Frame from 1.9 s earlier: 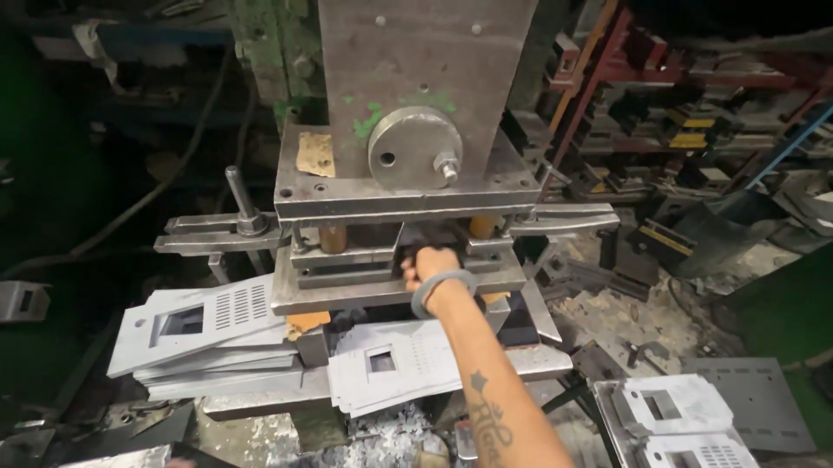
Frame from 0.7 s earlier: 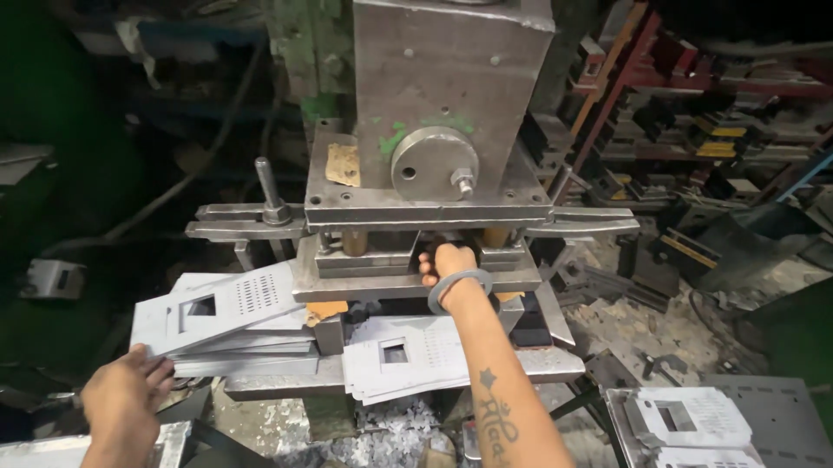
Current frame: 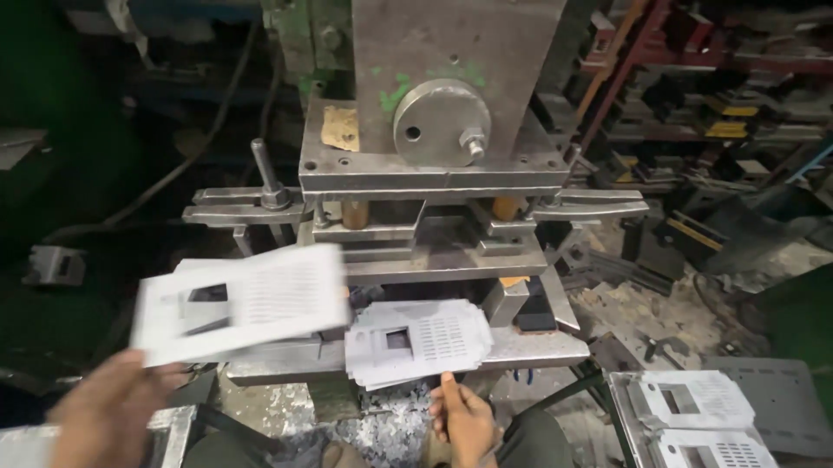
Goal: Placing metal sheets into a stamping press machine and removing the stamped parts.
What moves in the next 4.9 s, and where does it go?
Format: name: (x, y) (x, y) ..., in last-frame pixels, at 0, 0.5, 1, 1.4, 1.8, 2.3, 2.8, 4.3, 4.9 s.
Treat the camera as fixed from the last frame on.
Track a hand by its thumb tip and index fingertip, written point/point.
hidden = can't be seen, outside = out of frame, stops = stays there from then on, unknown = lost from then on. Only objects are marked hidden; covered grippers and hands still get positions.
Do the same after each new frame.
vented metal sheet with window: (242, 304) (428, 244) (427, 234) (432, 237) (431, 233) (429, 229) (418, 343) stops
vented metal sheet with window: hidden (226, 297) (226, 297) (226, 297) (226, 297) (215, 296) hidden (432, 234) (427, 234)
left hand: (136, 353)/(153, 353) (342, 290)/(367, 289) (232, 443)/(243, 422) (112, 393)/(141, 401) (141, 340)/(150, 352) (112, 347)/(126, 348) unknown
right hand: (447, 378)/(434, 395) (433, 254)/(420, 260) (445, 237)/(434, 235) (441, 244)/(430, 239) (442, 234)/(431, 239) (445, 244)/(436, 243) (448, 373)/(436, 393) (441, 237)/(433, 242) (431, 234)/(426, 245)

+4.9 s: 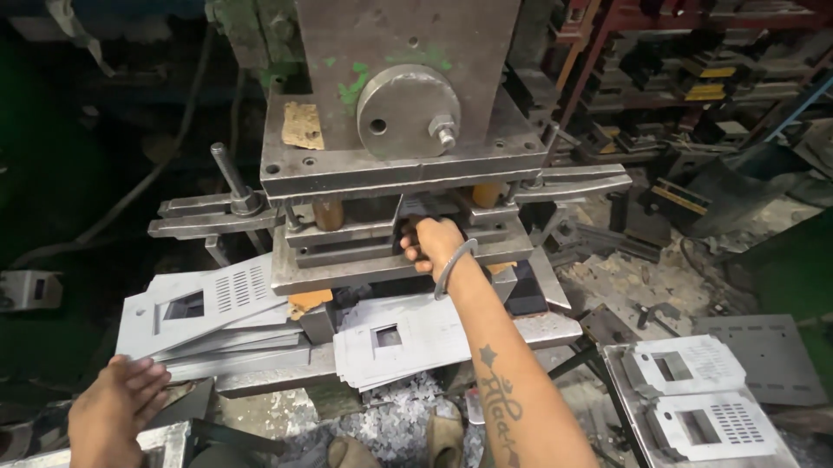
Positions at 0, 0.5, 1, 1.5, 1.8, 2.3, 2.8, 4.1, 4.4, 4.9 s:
vented metal sheet with window: (409, 221) (407, 228) (421, 283) (397, 346) (397, 346) (397, 346) (397, 346) (397, 346) (397, 346) hidden
vented metal sheet with window: (206, 304) (189, 313) (56, 367) (399, 271) (429, 240) (415, 249) (409, 214) (413, 220) (414, 281) (407, 338)
vented metal sheet with window: hidden hidden (200, 304) (200, 304) (200, 304) (200, 304) (200, 304) (198, 307) (89, 352) (383, 298)
left hand: (121, 355)/(144, 365) (94, 369)/(105, 377) outside/(21, 456) (298, 307)/(320, 304) (332, 277)/(357, 267) (276, 409)/(289, 404) (245, 438)/(265, 431) (109, 359)/(124, 361) (11, 414)/(46, 407) (286, 331)/(314, 323)
right hand: (412, 221)/(408, 233) (418, 228)/(407, 229) (456, 311)/(448, 320) (417, 330)/(405, 329) (417, 259)/(405, 257) (434, 266)/(423, 272) (424, 219)/(413, 213) (428, 226)/(417, 225) (449, 313)/(446, 324) (415, 357)/(403, 354)

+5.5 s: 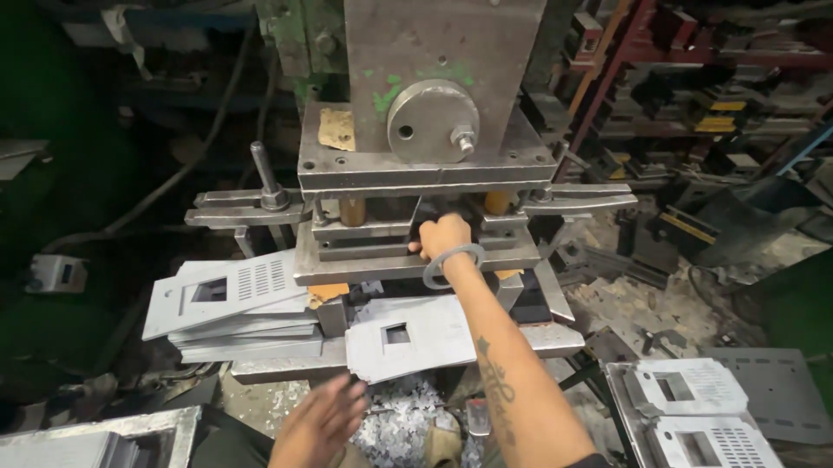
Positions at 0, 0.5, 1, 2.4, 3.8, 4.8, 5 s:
vented metal sheet with window: (427, 221) (429, 221) (424, 228) (413, 332) stops
vented metal sheet with window: (228, 290) (228, 290) (228, 290) (165, 301) (430, 239) (429, 226) (426, 228)
left hand: (328, 387)/(344, 381) (167, 432)/(190, 418) (153, 380)/(188, 373) (60, 368)/(85, 354) (366, 263)/(385, 264) (183, 413)/(195, 413) (160, 382)/(191, 386)
right hand: (429, 227)/(421, 238) (442, 231)/(437, 227) (433, 237)/(426, 234) (452, 366)/(443, 384) (438, 249)/(429, 253) (437, 230)/(431, 230) (436, 231)/(429, 232)

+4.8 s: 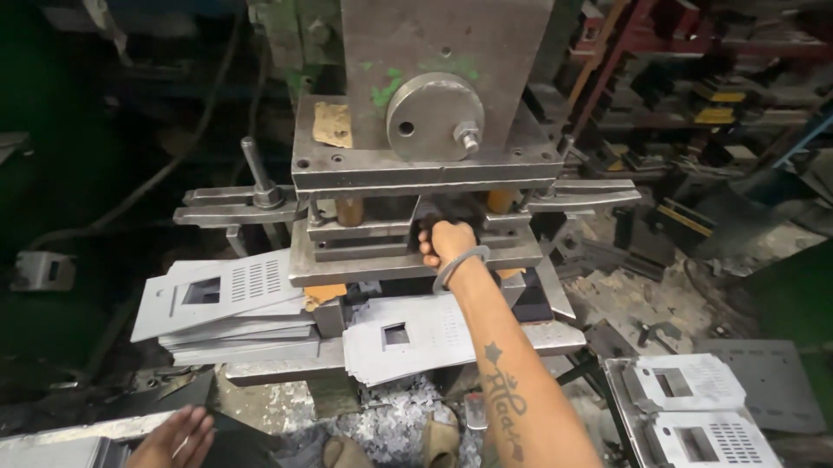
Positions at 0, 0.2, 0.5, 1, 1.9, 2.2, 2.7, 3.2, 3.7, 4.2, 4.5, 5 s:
vented metal sheet with window: (424, 221) (421, 223) (421, 221) (416, 243) (410, 330) stops
vented metal sheet with window: (220, 291) (220, 291) (220, 291) (205, 298) (143, 284) (182, 291) (195, 299) (116, 320) (382, 281) (418, 213) (428, 216) (423, 219)
left hand: (173, 414)/(186, 414) (146, 386)/(180, 389) (136, 318)/(149, 337) (132, 345)/(146, 340) (74, 319)/(92, 329) (123, 340)/(147, 351) (122, 350)/(140, 352) (17, 369)/(42, 373) (294, 305)/(315, 302) (346, 362)/(366, 362) (206, 427)/(217, 421) (80, 386)/(114, 400)
right hand: (433, 225)/(426, 225) (432, 226)/(424, 227) (432, 226)/(423, 224) (443, 254)/(437, 263) (412, 404)/(406, 420) (412, 415)/(408, 431) (448, 412)/(444, 424) (483, 411)/(478, 423) (421, 364)/(412, 358) (429, 220)/(416, 221) (448, 222)/(439, 217) (433, 218)/(428, 221)

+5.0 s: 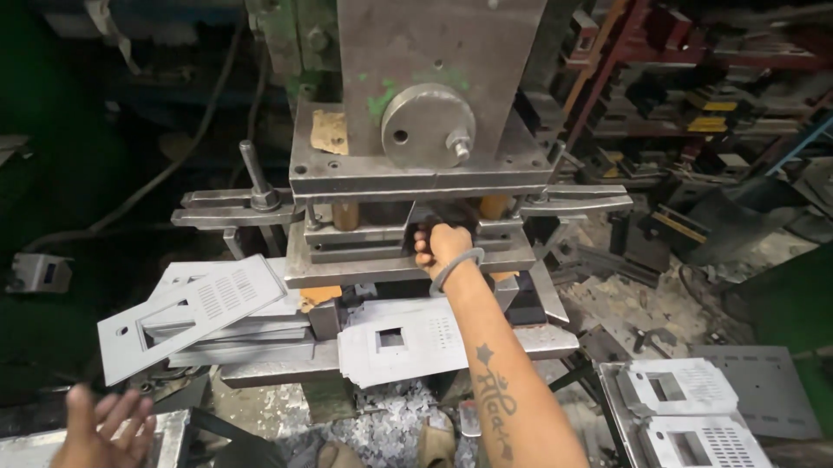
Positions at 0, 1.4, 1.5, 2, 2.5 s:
vented metal sheet with window: (420, 225) (408, 330) stops
vented metal sheet with window: (190, 316) (138, 306) (145, 309) (151, 318) (412, 231)
left hand: (76, 388)/(109, 403) (36, 355)/(69, 355) (42, 359)/(78, 363) (40, 368)/(72, 368) (328, 267)/(372, 274)
right hand: (430, 224)/(425, 227) (441, 378)/(431, 399) (437, 381)/(427, 402) (422, 387)/(411, 405) (423, 252)/(409, 251)

